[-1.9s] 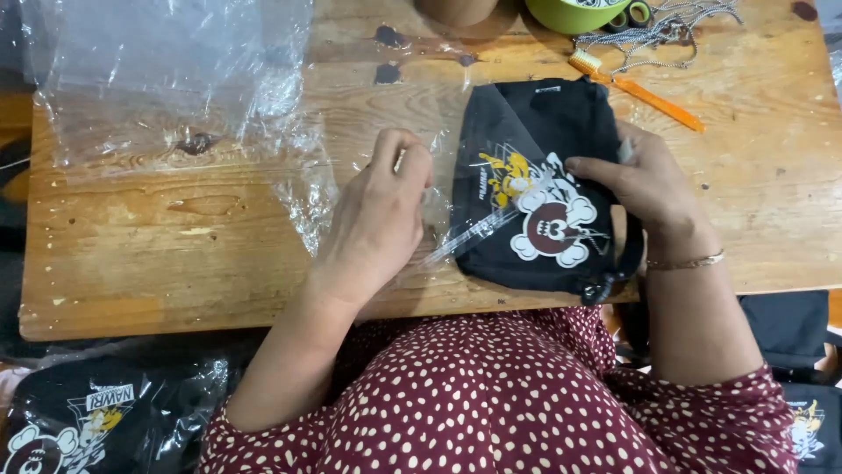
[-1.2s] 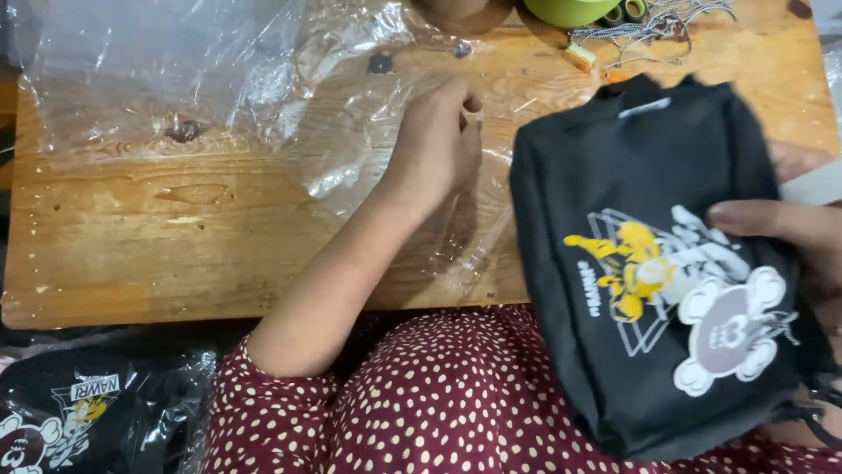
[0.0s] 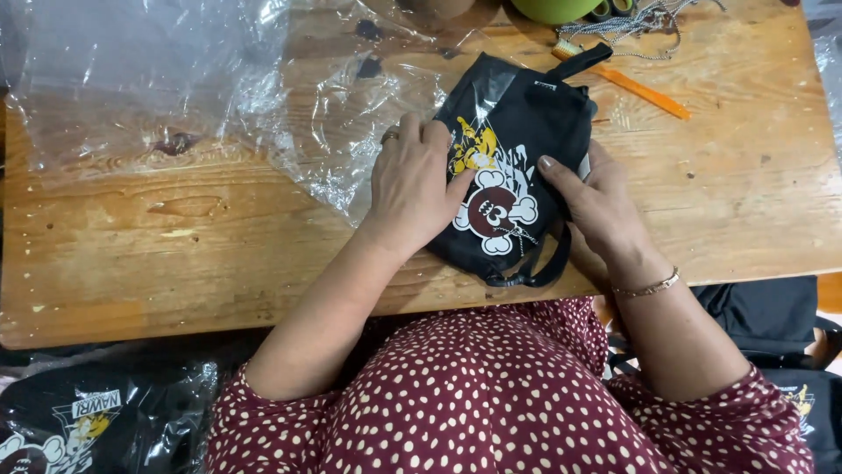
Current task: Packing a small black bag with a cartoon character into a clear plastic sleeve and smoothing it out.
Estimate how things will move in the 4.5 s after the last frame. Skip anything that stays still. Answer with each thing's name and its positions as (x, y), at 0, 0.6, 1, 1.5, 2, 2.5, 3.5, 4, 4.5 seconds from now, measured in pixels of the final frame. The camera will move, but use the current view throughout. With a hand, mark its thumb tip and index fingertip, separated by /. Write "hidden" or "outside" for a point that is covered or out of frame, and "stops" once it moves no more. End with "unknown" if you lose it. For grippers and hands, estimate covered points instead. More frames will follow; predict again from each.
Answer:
small black cartoon-print bag: (507, 169) (489, 167) (484, 188) (482, 200) (480, 199) (481, 206) (498, 178) (507, 175) (477, 171)
clear plastic sleeve: (375, 125) (346, 115) (341, 124) (342, 123) (343, 125) (339, 132) (374, 112) (381, 125) (367, 114)
white NAWRI label: (585, 166) (583, 184) (641, 147) (603, 118) (595, 188) (595, 194) (608, 169) (632, 153) (576, 172)
left hand: (467, 173)/(444, 147) (476, 87)/(438, 44) (467, 105)/(448, 68) (463, 116)/(448, 85) (454, 111)/(443, 86) (461, 122)/(455, 83) (408, 173)/(410, 153) (391, 215)/(396, 200) (441, 202)/(403, 175)
right hand: (533, 151)/(544, 141) (530, 178)/(534, 136) (597, 118)/(600, 111) (563, 120)/(554, 105) (560, 188)/(565, 206) (574, 173)/(554, 199) (555, 159)/(559, 177) (581, 144)/(589, 168) (536, 162)/(539, 181)

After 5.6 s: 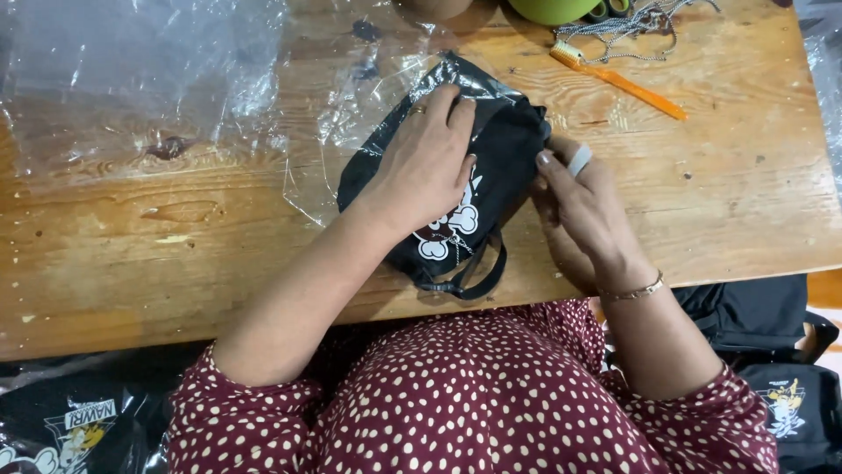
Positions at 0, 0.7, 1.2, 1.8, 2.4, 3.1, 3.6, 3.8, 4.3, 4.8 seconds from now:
small black cartoon-print bag: (447, 171) (432, 170) (424, 164) (417, 165) (425, 165) (419, 163) stops
clear plastic sleeve: (382, 125) (362, 123) (354, 120) (345, 121) (352, 124) (351, 122) (351, 125) (354, 123) stops
white NAWRI label: (579, 161) (499, 157) (466, 145) (449, 128) (429, 123) (417, 100) (417, 97) (416, 92) (413, 86) (416, 82)
left hand: (470, 158)/(469, 103) (443, 136)/(438, 143) (435, 138)/(439, 134) (400, 76)/(406, 94) (384, 72)/(402, 68) (378, 75)/(409, 58) (395, 86)/(410, 65) (396, 84)/(415, 70) (396, 83)/(410, 62) (408, 92)/(419, 76)
right hand: (540, 152)/(525, 158) (490, 172)/(488, 143) (484, 161)/(485, 126) (471, 138)/(458, 130) (465, 150)/(449, 135) (420, 135)/(419, 124) (423, 152)/(423, 135) (412, 163)/(404, 139) (404, 167)/(397, 148) (414, 160)/(403, 133)

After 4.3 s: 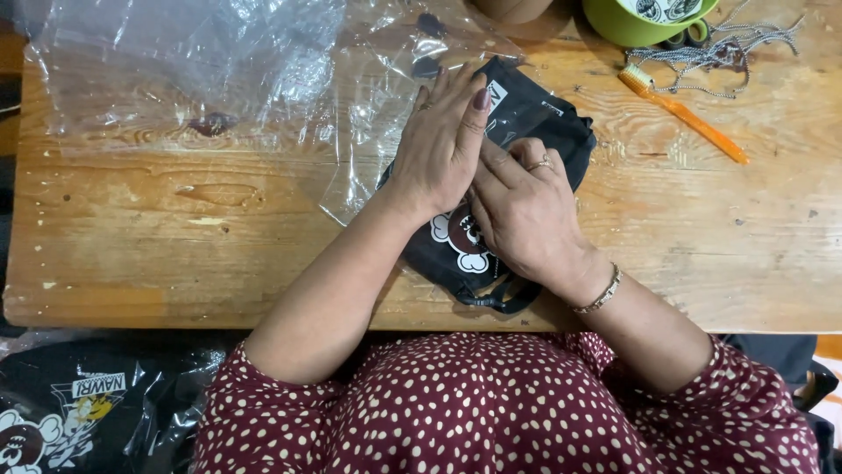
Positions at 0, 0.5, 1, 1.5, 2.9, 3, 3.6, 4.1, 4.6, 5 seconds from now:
small black cartoon-print bag: (484, 178) (486, 177) (486, 175) (467, 166) (447, 167) (440, 166) (437, 170) (433, 165) stops
white NAWRI label: (493, 100) (497, 97) (486, 100) (460, 95) (467, 107) (465, 102) (455, 107) (457, 102) stops
left hand: (485, 99)/(486, 70) (495, 109)/(493, 86) (543, 165)/(530, 92) (547, 172)/(529, 104) (485, 245)/(485, 168) (472, 243)/(482, 174) (403, 315)/(368, 206) (416, 274)/(381, 217) (397, 289)/(345, 215) (388, 266)/(358, 238)
right hand: (470, 183)/(464, 162) (483, 179)/(475, 148) (557, 230)/(561, 184) (532, 207)/(537, 175) (550, 179)/(550, 134) (542, 188)/(545, 147) (538, 223)/(528, 108) (526, 210)/(519, 131) (528, 223)/(520, 129) (517, 217)/(518, 128)

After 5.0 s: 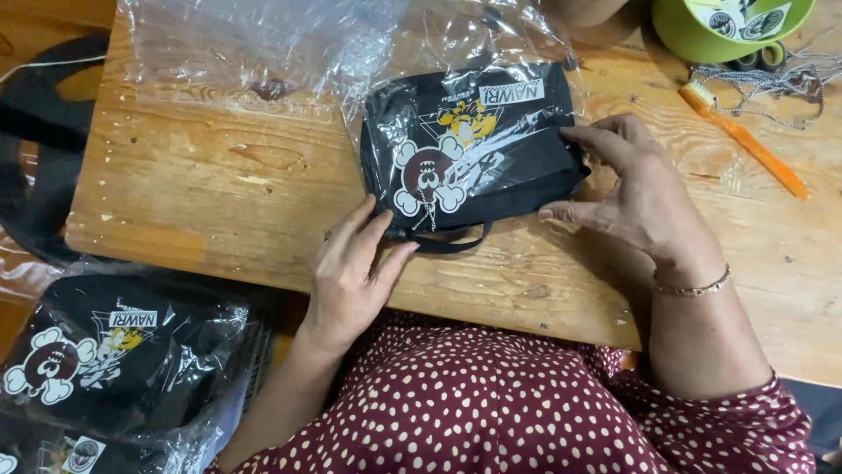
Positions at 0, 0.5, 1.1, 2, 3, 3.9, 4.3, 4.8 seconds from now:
small black cartoon-print bag: (471, 150) (466, 149) (467, 148) (465, 146) (463, 134) (468, 127) stops
white NAWRI label: (510, 92) (505, 91) (503, 91) (504, 89) (504, 80) (505, 68) stops
left hand: (414, 248)/(390, 216) (410, 245)/(387, 211) (409, 232)/(398, 197) (408, 203)/(403, 201) (377, 220)/(393, 204) (383, 220)/(370, 204) (392, 233)/(394, 226) (456, 228)/(439, 160)
right hand: (549, 219)/(564, 130) (472, 232)/(499, 170) (435, 237)/(442, 228) (440, 248)/(449, 245) (448, 204)/(450, 190) (454, 202)/(478, 191) (456, 192)/(483, 193) (525, 174)/(568, 150)

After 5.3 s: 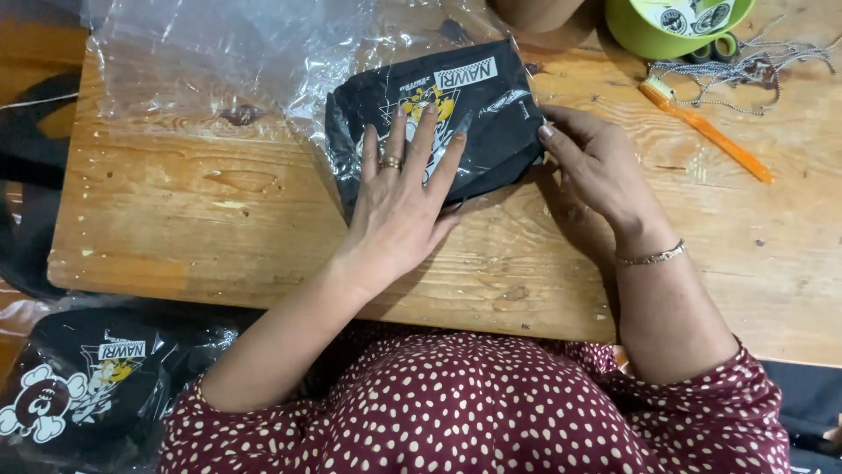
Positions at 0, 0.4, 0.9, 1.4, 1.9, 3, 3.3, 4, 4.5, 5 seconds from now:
small black cartoon-print bag: (437, 132) (434, 132) (437, 136) (442, 133) (436, 130) (458, 142) (456, 142) (462, 134) (456, 121) (443, 139)
clear plastic sleeve: (432, 116) (429, 115) (437, 119) (439, 119) (436, 115) (460, 132) (458, 135) (470, 139) (458, 137) (443, 143)
white NAWRI label: (466, 74) (465, 76) (480, 80) (484, 80) (476, 71) (493, 79) (492, 78) (492, 71) (488, 60) (482, 73)
left hand: (461, 223)/(460, 134) (476, 206)/(467, 138) (462, 194)/(450, 174) (463, 185)/(461, 176) (506, 179)/(517, 126) (434, 253)/(389, 159) (424, 249)/(389, 182) (377, 237)/(376, 203) (381, 264)/(403, 233) (398, 260)/(386, 253)
right hand: (543, 131)/(531, 109) (541, 129)/(543, 119) (545, 167)/(552, 162) (534, 198)/(549, 151) (553, 179)/(549, 159) (520, 229)/(527, 133) (473, 235)/(492, 147) (429, 224)/(440, 200) (454, 186)/(463, 183) (516, 196)/(534, 149)

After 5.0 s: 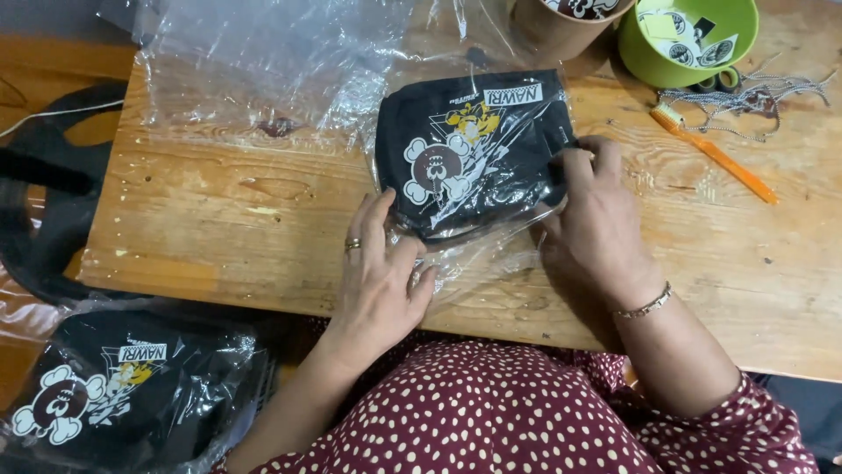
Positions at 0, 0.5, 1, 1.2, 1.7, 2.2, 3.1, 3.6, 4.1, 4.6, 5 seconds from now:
small black cartoon-print bag: (474, 154) (510, 193) (499, 183) (496, 177) (510, 180) (507, 175) (476, 168) (457, 160) (440, 138) (432, 132) (428, 121)
clear plastic sleeve: (474, 158) (507, 199) (498, 198) (497, 195) (518, 193) (514, 195) (492, 180) (476, 174) (463, 158) (460, 153) (459, 145)
white NAWRI label: (513, 95) (559, 150) (537, 135) (534, 130) (537, 130) (531, 125) (490, 108) (466, 86) (440, 62) (427, 52) (418, 46)
left hand: (428, 267)/(417, 259) (446, 274)/(433, 283) (456, 272)/(449, 278) (451, 259)/(443, 271) (525, 275)/(503, 276) (590, 300)/(599, 214) (609, 316)/(618, 211) (604, 334)/(612, 220) (602, 334)/(621, 215) (600, 292)/(593, 186) (595, 287)/(590, 186)
right hand: (539, 210)/(557, 166) (595, 263)/(592, 229) (586, 236)/(609, 241) (583, 235)/(606, 239) (542, 305)/(522, 280) (555, 287)/(550, 248) (534, 267)/(535, 253) (511, 235)/(502, 203) (486, 220)/(465, 169) (481, 201)/(472, 146) (469, 190)/(471, 134)

